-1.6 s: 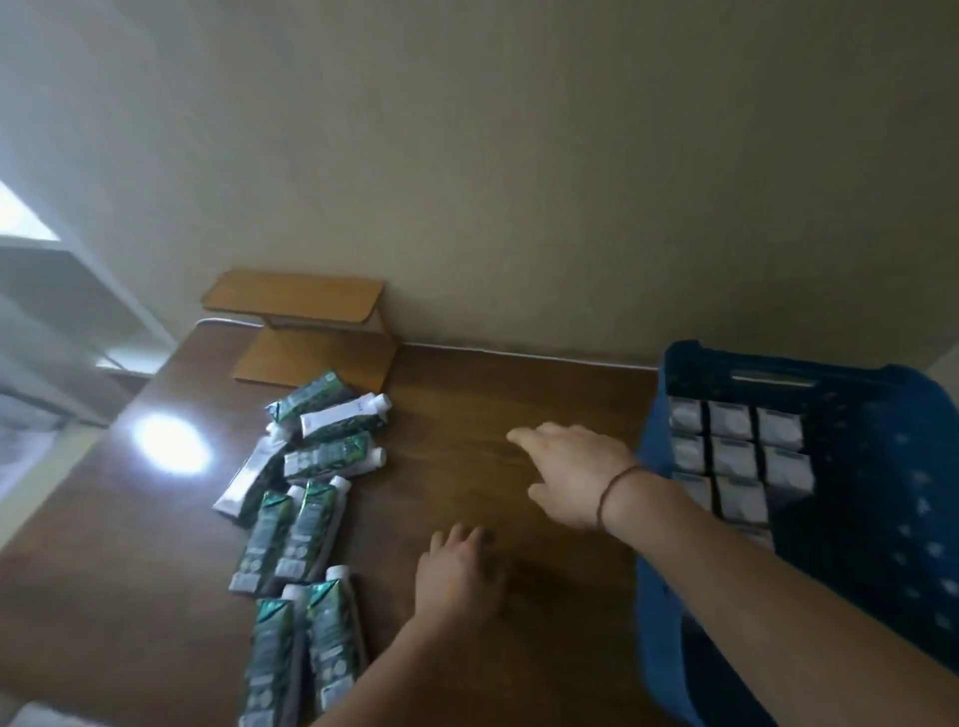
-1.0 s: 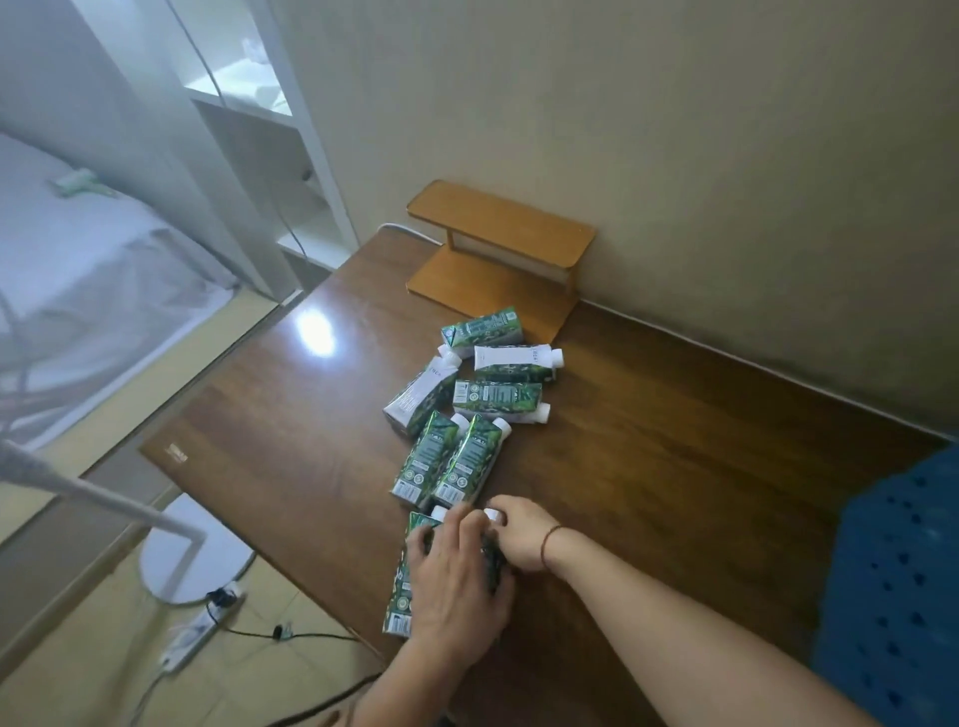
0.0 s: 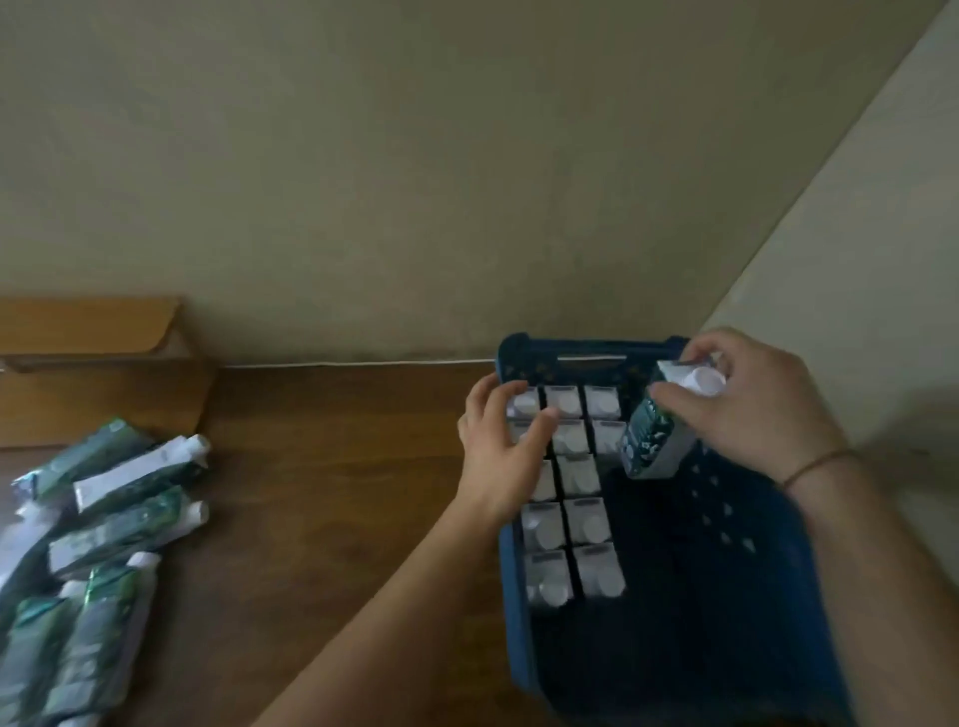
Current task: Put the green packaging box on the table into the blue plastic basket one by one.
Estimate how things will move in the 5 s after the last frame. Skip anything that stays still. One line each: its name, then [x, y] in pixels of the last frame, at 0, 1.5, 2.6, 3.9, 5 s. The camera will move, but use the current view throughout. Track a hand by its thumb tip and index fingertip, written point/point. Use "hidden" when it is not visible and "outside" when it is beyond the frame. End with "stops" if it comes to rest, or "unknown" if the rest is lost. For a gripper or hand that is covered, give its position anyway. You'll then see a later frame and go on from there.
green carton with white cap: [667, 420] hidden [618, 476] stops
green carton with white cap: [138, 474] [161, 462] [685, 473] hidden hidden
green carton with white cap: [123, 532] [123, 532] [123, 532] [123, 532] [370, 361]
left hand: [556, 406]/[537, 380] [151, 474]/[148, 449] [542, 420]/[512, 370] [285, 604]/[289, 563] [396, 418]/[392, 396]
right hand: [651, 386]/[679, 371] [181, 499]/[204, 447] [655, 487]/[688, 432] [234, 470]/[238, 407] [389, 372]/[417, 310]

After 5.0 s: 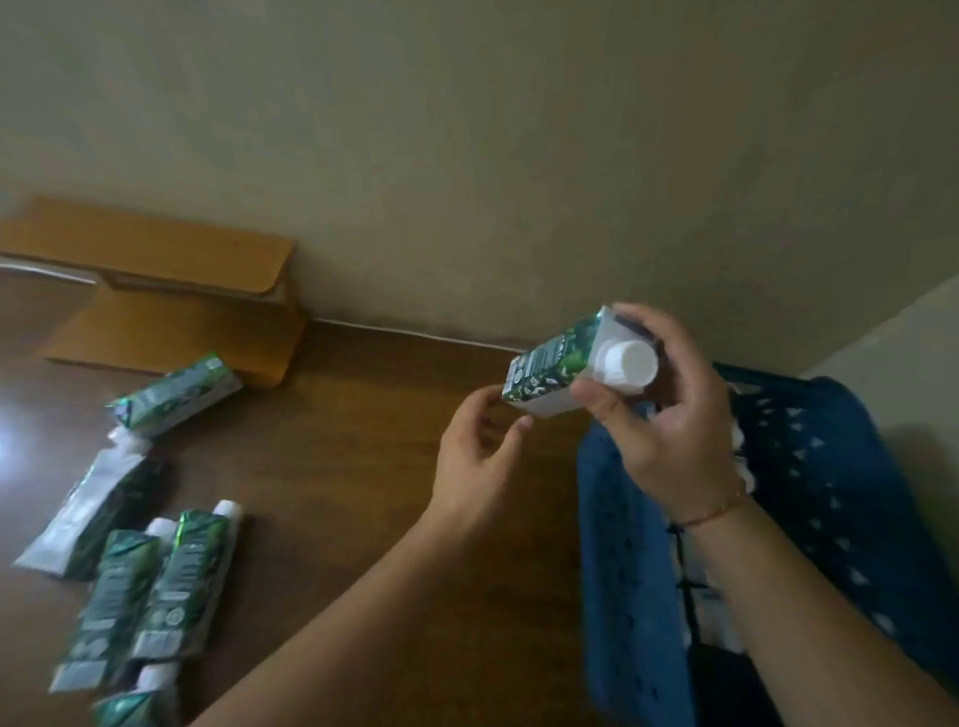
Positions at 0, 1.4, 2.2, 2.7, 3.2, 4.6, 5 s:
green carton with white cap: [577, 364] [761, 631] hidden hidden hidden [766, 625] [766, 625]
green carton with white cap: [175, 396] [175, 396] [176, 394] [186, 385] [348, 375] [746, 432] hidden
left hand: [530, 417]/[519, 391] [680, 427]/[657, 390] [153, 448]/[104, 395] [158, 391]/[134, 366] [355, 429]/[333, 359] [633, 481]/[611, 440] [292, 493]/[294, 465]
right hand: [579, 376]/[613, 310] [747, 683]/[727, 575] [261, 436]/[265, 391] [193, 412]/[159, 339] [285, 384]/[335, 311] [763, 419]/[755, 398] [319, 432]/[310, 389]

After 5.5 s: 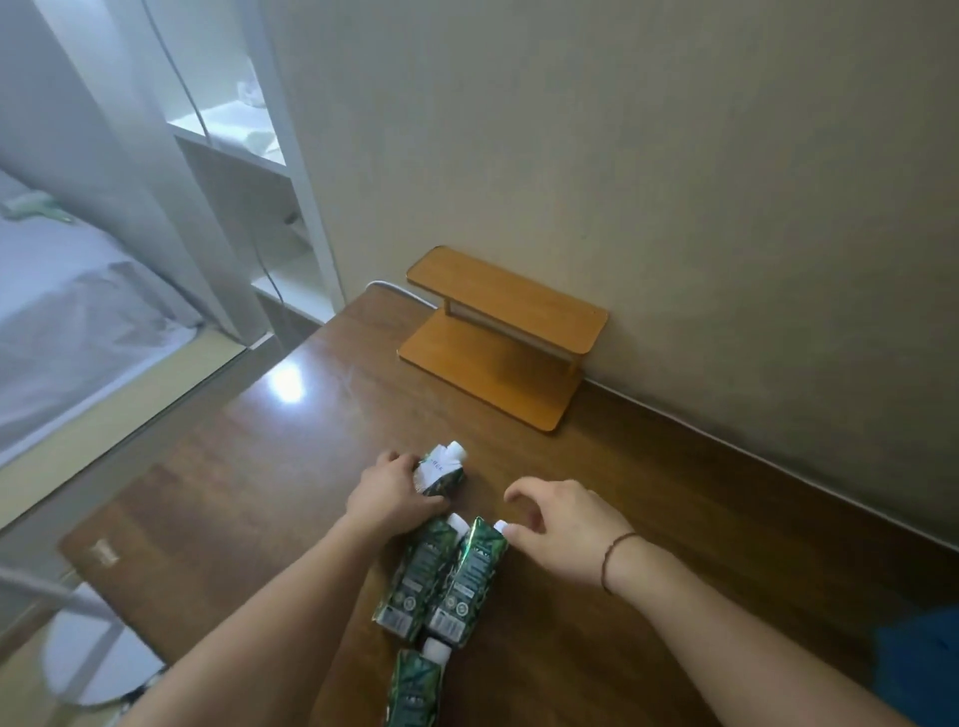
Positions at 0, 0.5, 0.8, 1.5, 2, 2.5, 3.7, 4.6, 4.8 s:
green carton with white cap: [435, 474] [647, 492] outside outside outside hidden outside stops
green carton with white cap: [468, 582] [468, 582] [468, 582] [468, 582] [468, 582] [467, 583] outside outside hidden
left hand: [447, 497]/[418, 461] [658, 534]/[624, 444] [860, 661]/[820, 607] outside outside [543, 582]/[520, 540] outside outside [936, 717]/[907, 665]
right hand: [500, 521]/[500, 494] [641, 492]/[671, 451] outside outside outside [636, 613]/[611, 541] outside outside outside

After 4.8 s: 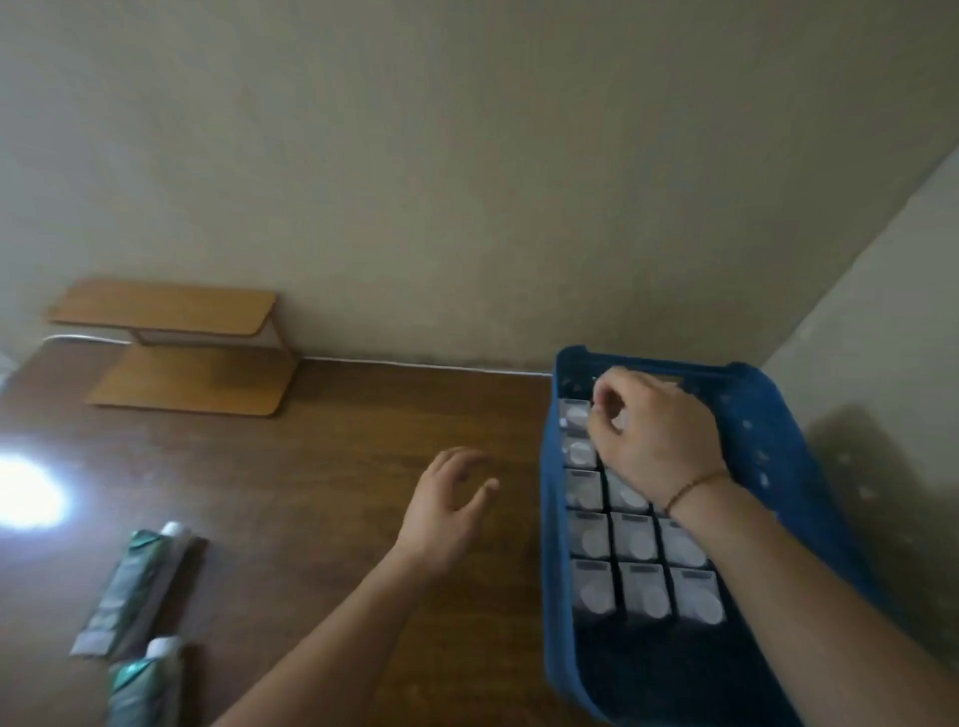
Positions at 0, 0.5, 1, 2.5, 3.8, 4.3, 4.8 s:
green carton with white cap: [132, 591] [161, 563] [191, 530] [737, 546] hidden hidden [801, 539]
green carton with white cap: [145, 688] [145, 688] [145, 688] hidden [176, 658] [648, 479] [798, 602]
left hand: [496, 477]/[492, 456] [183, 553]/[128, 519] [195, 551]/[164, 507] [597, 477]/[574, 427] [227, 664]/[179, 606] [501, 466]/[489, 434] [610, 419]/[593, 385]
right hand: [593, 407]/[598, 414] [228, 514]/[223, 498] [152, 530]/[166, 481] [694, 532]/[740, 493] [163, 642]/[208, 561] [650, 443]/[690, 412] [736, 566]/[786, 561]

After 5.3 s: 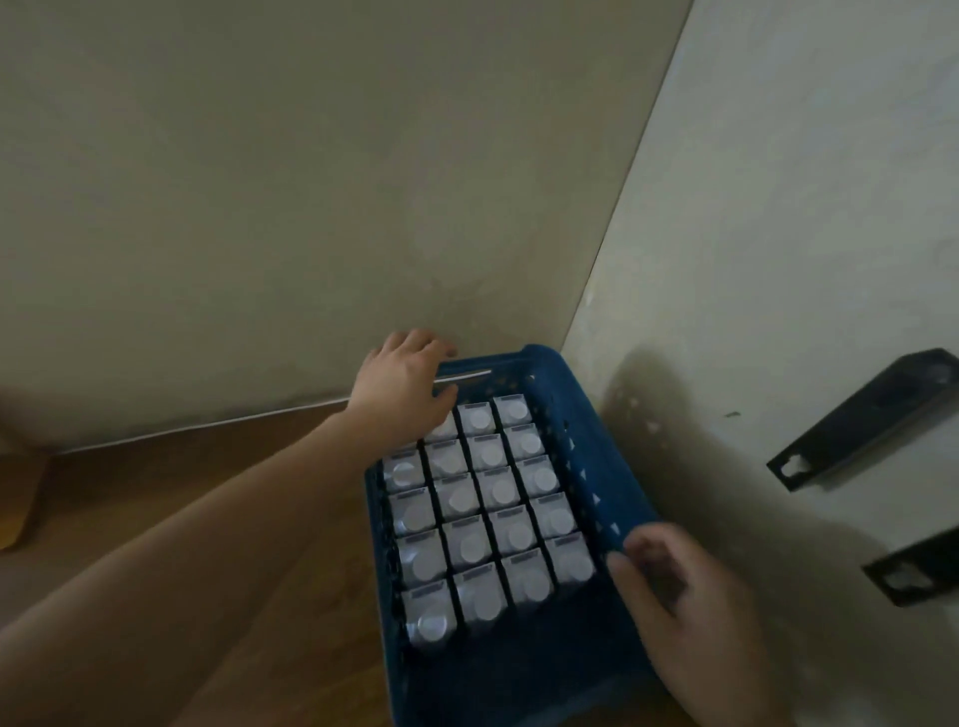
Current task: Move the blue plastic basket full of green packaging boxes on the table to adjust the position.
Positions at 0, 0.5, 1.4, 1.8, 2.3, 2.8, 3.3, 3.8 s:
blue plastic basket: [502, 540] [508, 550] [466, 550] [401, 545] [420, 465] [467, 421] [457, 433] [455, 405]
left hand: [454, 383]/[451, 349] [497, 361]/[467, 386] [408, 365]/[392, 392] [190, 459]/[181, 507] [218, 458]/[204, 468] [315, 369]/[324, 401] [389, 614]/[381, 546] [339, 457]/[310, 407]
right hand: [600, 559]/[614, 558] [572, 640]/[547, 654] [590, 595]/[622, 648] [528, 469]/[552, 499] [499, 361]/[514, 379] [532, 337]/[537, 357] unknown

